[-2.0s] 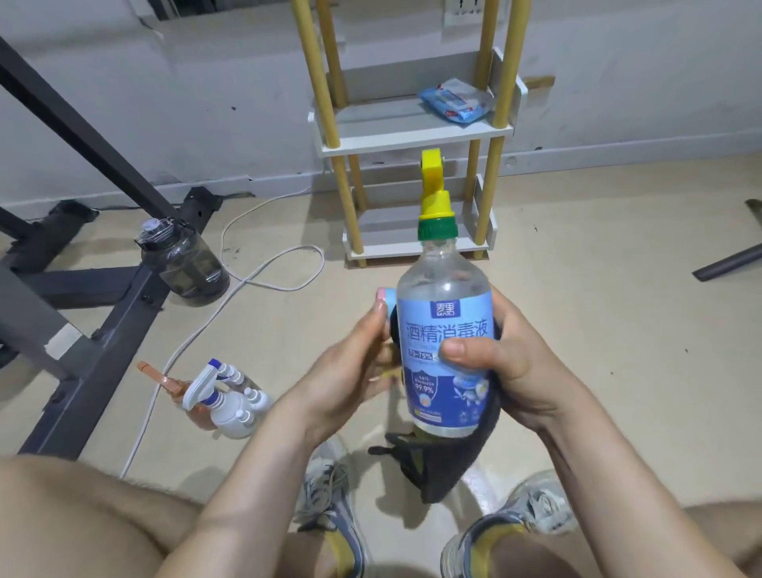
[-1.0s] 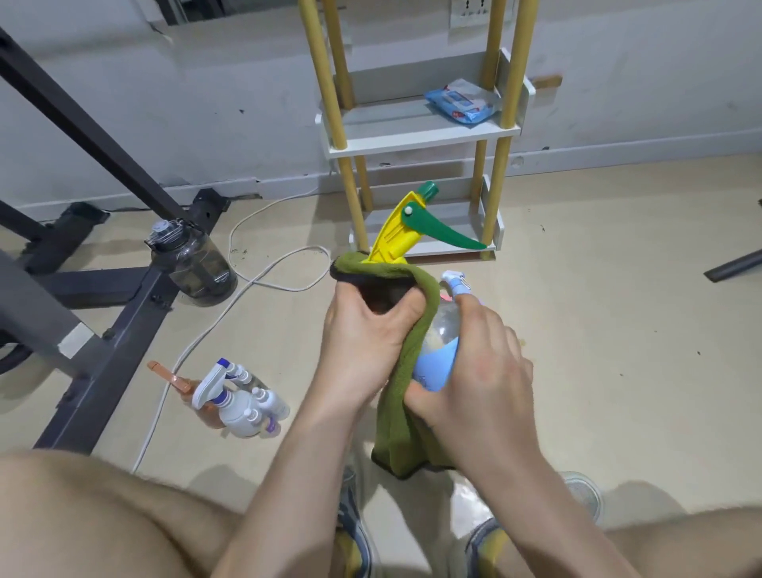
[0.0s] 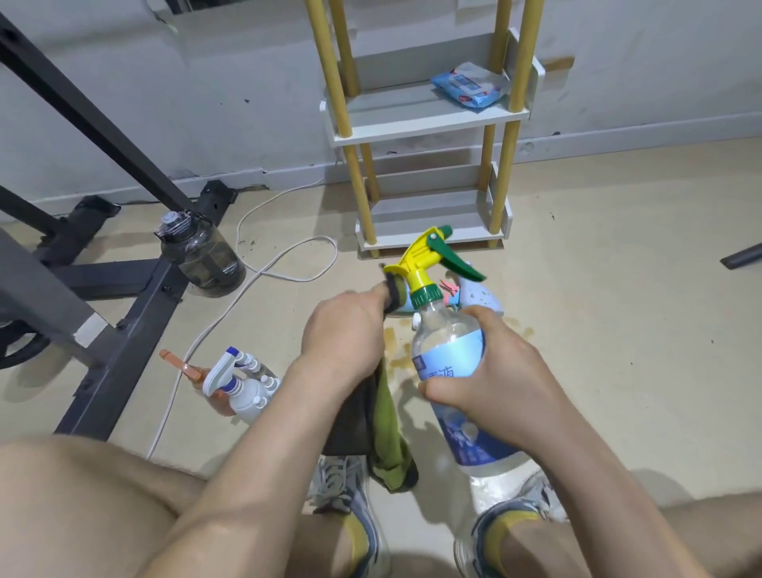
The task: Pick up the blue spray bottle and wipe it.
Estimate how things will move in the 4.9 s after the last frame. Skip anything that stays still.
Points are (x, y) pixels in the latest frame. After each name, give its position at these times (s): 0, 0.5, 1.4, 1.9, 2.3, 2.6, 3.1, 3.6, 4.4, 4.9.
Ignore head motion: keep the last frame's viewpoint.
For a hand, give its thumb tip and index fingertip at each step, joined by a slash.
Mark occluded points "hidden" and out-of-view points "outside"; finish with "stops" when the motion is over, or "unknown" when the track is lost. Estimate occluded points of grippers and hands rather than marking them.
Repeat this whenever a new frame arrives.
blue-labeled spray bottle with yellow-green trigger: (451, 358) (442, 371) (430, 363) (441, 317) (419, 351) (454, 297) (437, 304) (399, 304) (390, 298) (427, 314)
green and dark gray cloth: (374, 411) (430, 358) (415, 345) (403, 342) (388, 381) (425, 335) (411, 385) (404, 380) (401, 382) (443, 416)
left hand: (361, 315)/(382, 295) (445, 323)/(444, 333) (432, 309)/(440, 302) (400, 282)/(430, 297) (403, 262)/(425, 279) (447, 315)/(433, 289) (398, 271)/(433, 293) (413, 317)/(411, 301) (412, 312)/(360, 271) (428, 336)/(382, 275)
right hand: (422, 379)/(452, 313) (418, 396)/(447, 360) (399, 404)/(455, 280) (431, 323)/(445, 320) (414, 376)/(437, 343) (453, 305)/(477, 302) (443, 312)/(436, 278) (447, 317)/(426, 285) (381, 342)/(407, 291) (419, 340)/(414, 315)

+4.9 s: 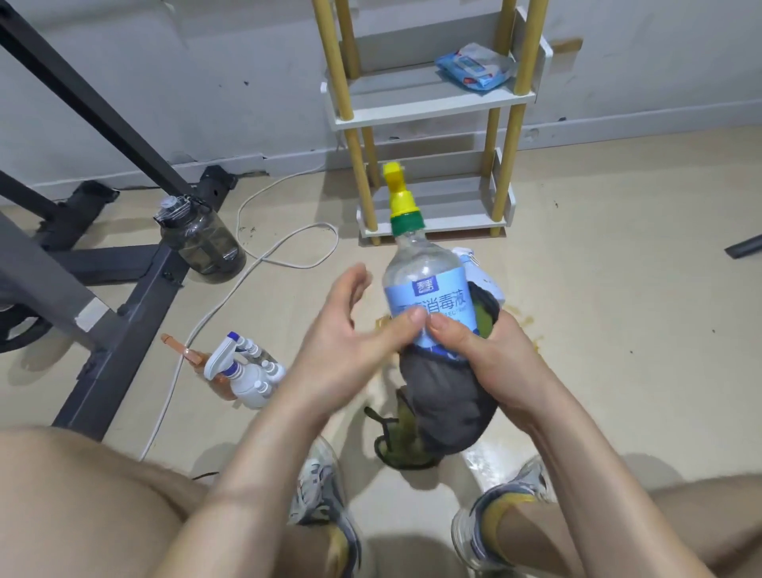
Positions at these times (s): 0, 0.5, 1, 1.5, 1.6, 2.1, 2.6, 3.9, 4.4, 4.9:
blue-labeled spray bottle with yellow-green trigger: (429, 298) (362, 283) (386, 307) (409, 315) (373, 275) (381, 295) (388, 315) (429, 324) (405, 337) (434, 357)
green and dark gray cloth: (443, 399) (498, 416) (442, 406) (444, 339) (416, 308) (411, 287) (431, 290) (453, 369) (417, 318) (467, 334)
left hand: (430, 318)/(383, 259) (364, 244)/(350, 242) (385, 247)/(380, 244) (425, 260)/(406, 258) (387, 230)/(369, 232) (382, 245)/(385, 256) (379, 255)/(391, 268) (447, 359)/(433, 282) (421, 317)/(409, 289) (430, 305)/(451, 302)
right hand: (420, 324)/(415, 299) (449, 308)/(476, 361) (404, 235)/(389, 215) (445, 231)/(400, 267) (392, 285)/(380, 264) (367, 313)/(383, 248) (395, 291)/(398, 241) (449, 272)/(436, 269) (390, 309)/(382, 272) (445, 280)/(435, 259)

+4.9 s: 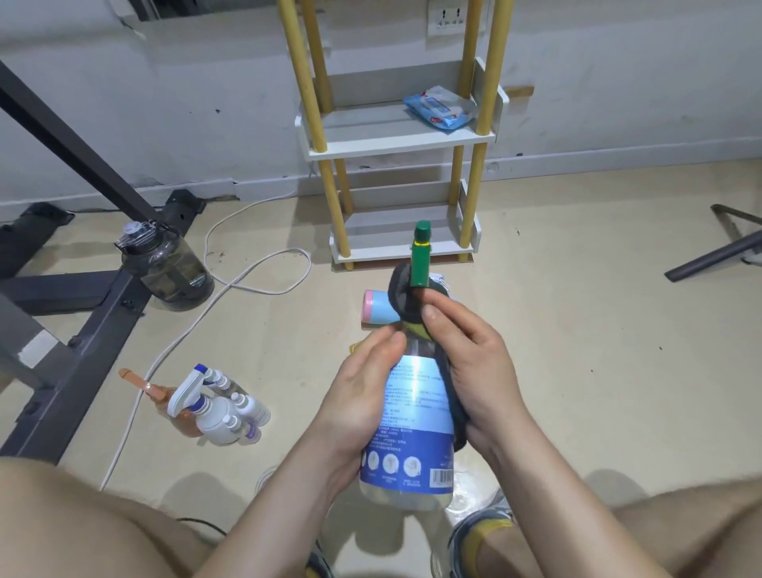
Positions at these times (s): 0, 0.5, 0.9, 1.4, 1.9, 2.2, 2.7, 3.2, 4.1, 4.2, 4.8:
blue-labeled spray bottle with yellow-green trigger: (412, 387) (413, 392) (410, 360) (420, 351) (391, 338) (401, 361) (403, 364) (399, 352) (389, 342) (401, 354) (399, 319)
green and dark gray cloth: (443, 364) (433, 363) (434, 314) (458, 352) (457, 370) (464, 370) (467, 371) (442, 370) (417, 366) (432, 366) (445, 365)
left hand: (407, 336)/(427, 332) (430, 366)/(412, 325) (444, 383)/(412, 347) (448, 395)/(418, 336) (377, 397)/(360, 310) (387, 402)/(375, 328) (387, 414)/(380, 331) (412, 391)/(379, 311) (414, 384)/(386, 326) (435, 390)/(395, 333) (425, 343)/(399, 305)
right hand: (421, 311)/(411, 291) (398, 325)/(386, 291) (421, 289)/(423, 248) (453, 288)/(457, 254) (453, 240)/(460, 214) (469, 239)/(473, 281) (492, 238)/(486, 284) (485, 275)/(446, 283) (395, 310)/(380, 283) (408, 288)/(392, 269) (439, 298)/(389, 311)

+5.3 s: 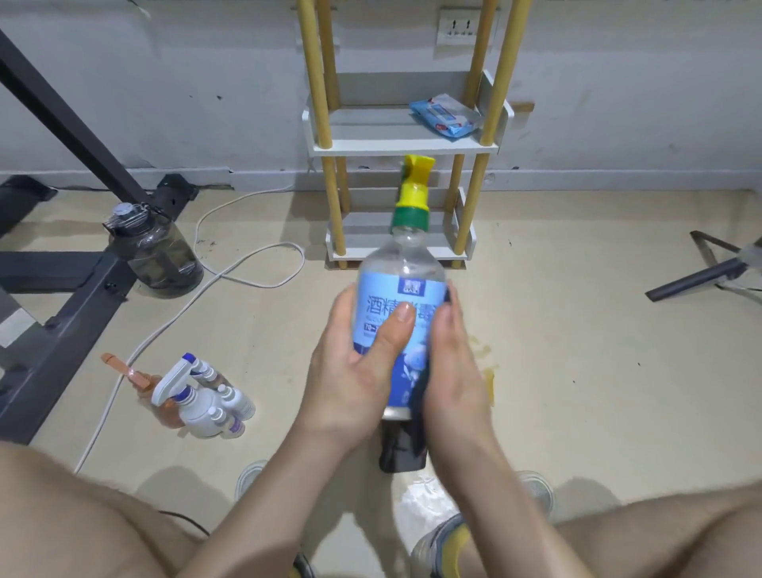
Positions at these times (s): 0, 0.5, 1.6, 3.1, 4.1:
blue-labeled spray bottle with yellow-green trigger: (400, 304) (406, 305) (389, 340) (436, 421) (369, 331)
green and dark gray cloth: (407, 429) (410, 430) (391, 422) (418, 320) (390, 442)
left hand: (410, 313)/(395, 295) (420, 323)/(409, 296) (397, 296)/(392, 295) (456, 369)/(463, 347) (383, 241)/(363, 253)
right hand: (435, 301)/(412, 287) (438, 287)/(413, 284) (410, 323)/(434, 283) (436, 293)/(399, 302) (355, 400)/(385, 313)

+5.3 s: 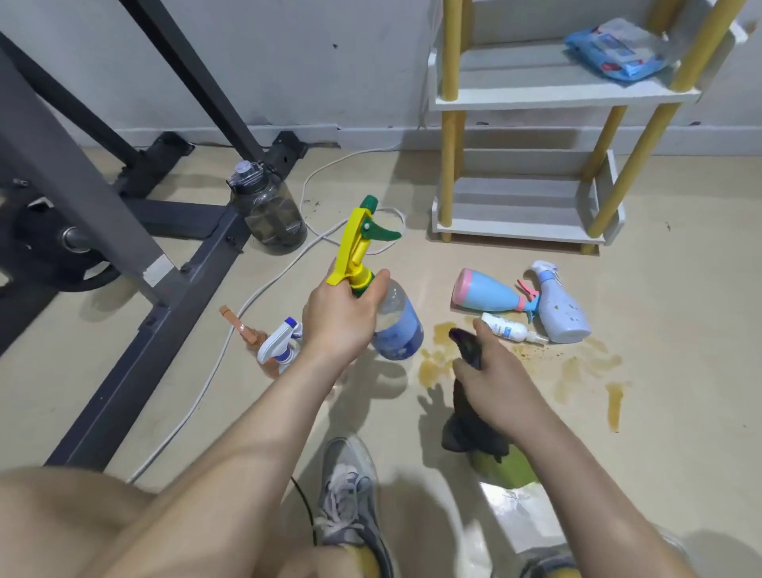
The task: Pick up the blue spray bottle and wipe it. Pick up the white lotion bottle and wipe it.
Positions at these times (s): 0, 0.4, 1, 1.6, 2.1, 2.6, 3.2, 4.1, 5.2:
blue-labeled spray bottle with yellow-green trigger: (387, 310) (351, 325) (340, 330) stops
green and dark gray cloth: (479, 417) (448, 393) (473, 387) (521, 389) (528, 364) (554, 390) (549, 435) (497, 449) (510, 439)
small white lotion bottle: (510, 330) (510, 330) (510, 330) (516, 326) (523, 313) (582, 308) (590, 329) (537, 365) (534, 351)
left hand: (378, 268)/(356, 298) (345, 297)/(340, 308) (356, 341)/(334, 334) (500, 327)/(509, 316) (537, 334)/(528, 335) (545, 304)/(577, 301) (555, 365)/(564, 347) (538, 383)/(488, 322) (508, 375)/(501, 323)
right hand: (458, 361)/(459, 324) (456, 360)/(436, 328) (502, 351)/(491, 344) (563, 397)/(559, 358) (545, 349)/(532, 312) (602, 286)/(561, 294) (596, 315)/(565, 294) (561, 308)/(506, 329) (539, 326)/(522, 311)

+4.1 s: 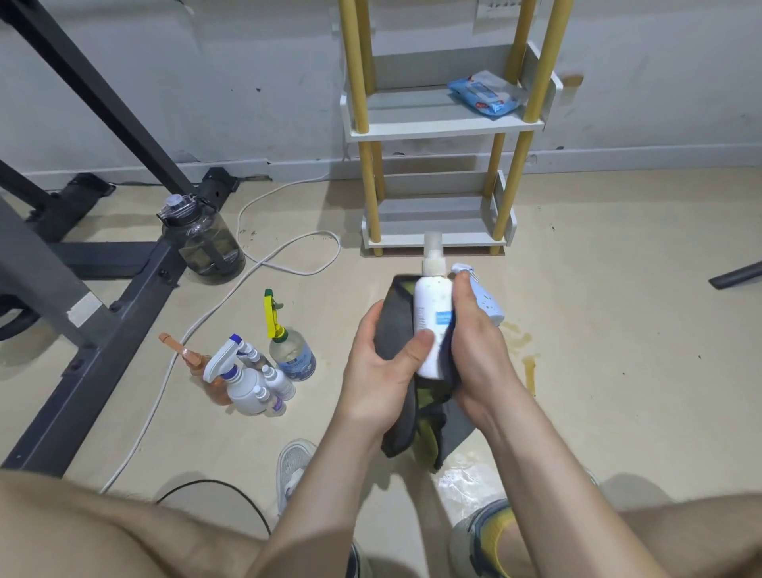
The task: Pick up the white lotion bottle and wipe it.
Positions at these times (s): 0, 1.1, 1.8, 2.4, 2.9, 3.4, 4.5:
green and dark gray cloth: (417, 387) (429, 383) (443, 413) (434, 405) (427, 400) (388, 382) (408, 379)
small white lotion bottle: (433, 312) (434, 305) (379, 334) (363, 333) (358, 342) (379, 295) (410, 291)
left hand: (437, 328)/(402, 295) (418, 327)/(411, 293) (382, 294)/(356, 340) (344, 279)/(355, 328) (354, 296)/(354, 338) (380, 322)/(383, 290) (377, 308)/(384, 308)
right hand: (448, 272)/(411, 293) (436, 288)/(428, 284) (395, 366)/(408, 339) (366, 374)/(391, 345) (375, 313)/(395, 349) (385, 276)/(398, 264) (409, 321)/(427, 267)

